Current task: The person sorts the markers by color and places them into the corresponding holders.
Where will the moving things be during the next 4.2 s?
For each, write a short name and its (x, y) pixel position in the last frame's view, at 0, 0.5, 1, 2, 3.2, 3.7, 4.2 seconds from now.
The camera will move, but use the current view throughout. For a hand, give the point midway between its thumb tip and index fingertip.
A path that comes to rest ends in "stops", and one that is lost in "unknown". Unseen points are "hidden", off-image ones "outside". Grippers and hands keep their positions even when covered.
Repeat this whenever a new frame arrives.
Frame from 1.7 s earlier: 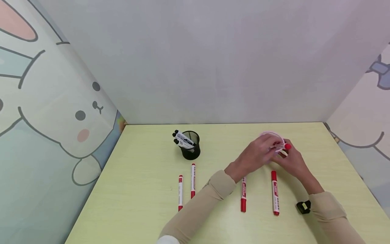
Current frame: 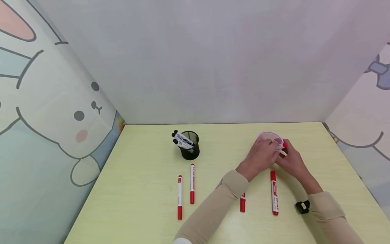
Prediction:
left hand: (282, 149) (279, 149) (276, 151) (262, 158) (247, 173) (245, 179) (246, 185)

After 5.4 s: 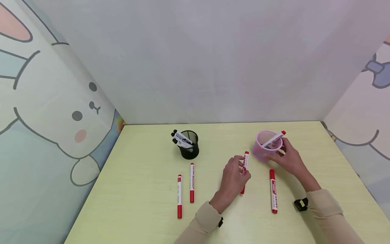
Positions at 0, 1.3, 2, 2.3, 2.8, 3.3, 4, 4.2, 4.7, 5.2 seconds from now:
red-capped white marker: (245, 172) (258, 143) (265, 137) (270, 135) (275, 135) (273, 138) (276, 141) (275, 140) (271, 136) (271, 136)
left hand: (248, 167) (261, 144) (270, 135) (276, 134) (279, 135) (275, 140) (277, 142) (278, 143) (281, 145) (282, 149)

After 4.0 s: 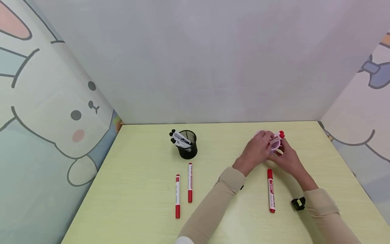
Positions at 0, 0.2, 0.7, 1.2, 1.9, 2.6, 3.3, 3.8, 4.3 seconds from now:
left hand: (276, 142) (276, 142) (279, 145) (280, 149) (281, 166) (277, 187) (274, 197) stops

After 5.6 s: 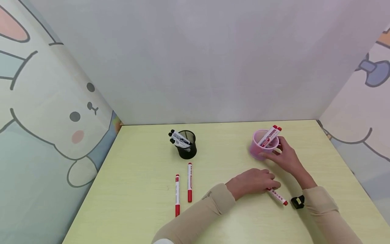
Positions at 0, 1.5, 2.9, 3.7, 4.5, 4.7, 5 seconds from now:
red-capped white marker: (272, 192) (273, 156) (273, 137) (276, 143) stops
left hand: (274, 190) (276, 161) (276, 139) (279, 145) (278, 145) (277, 145) (272, 145)

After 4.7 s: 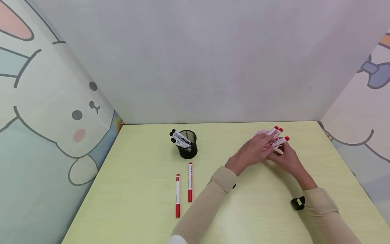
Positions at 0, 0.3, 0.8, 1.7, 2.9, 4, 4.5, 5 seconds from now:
red-capped white marker: (190, 182) (190, 182) (190, 182) (190, 182) (190, 182) hidden (193, 180) (197, 175)
left hand: (278, 146) (273, 146) (264, 151) (244, 155) (216, 163) (194, 174) (193, 175) (197, 170)

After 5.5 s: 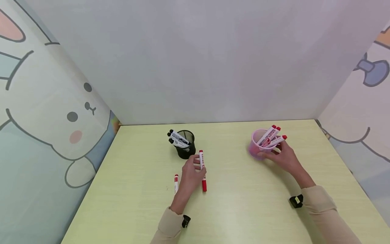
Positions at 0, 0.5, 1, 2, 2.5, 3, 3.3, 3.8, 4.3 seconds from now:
red-capped white marker: (203, 170) (208, 163) (215, 154) (231, 136) (239, 129) (250, 125) (255, 124) (262, 128) (262, 130)
left hand: (203, 164) (208, 157) (216, 149) (232, 132) (241, 126) (252, 121) (257, 121) (266, 126) (266, 128)

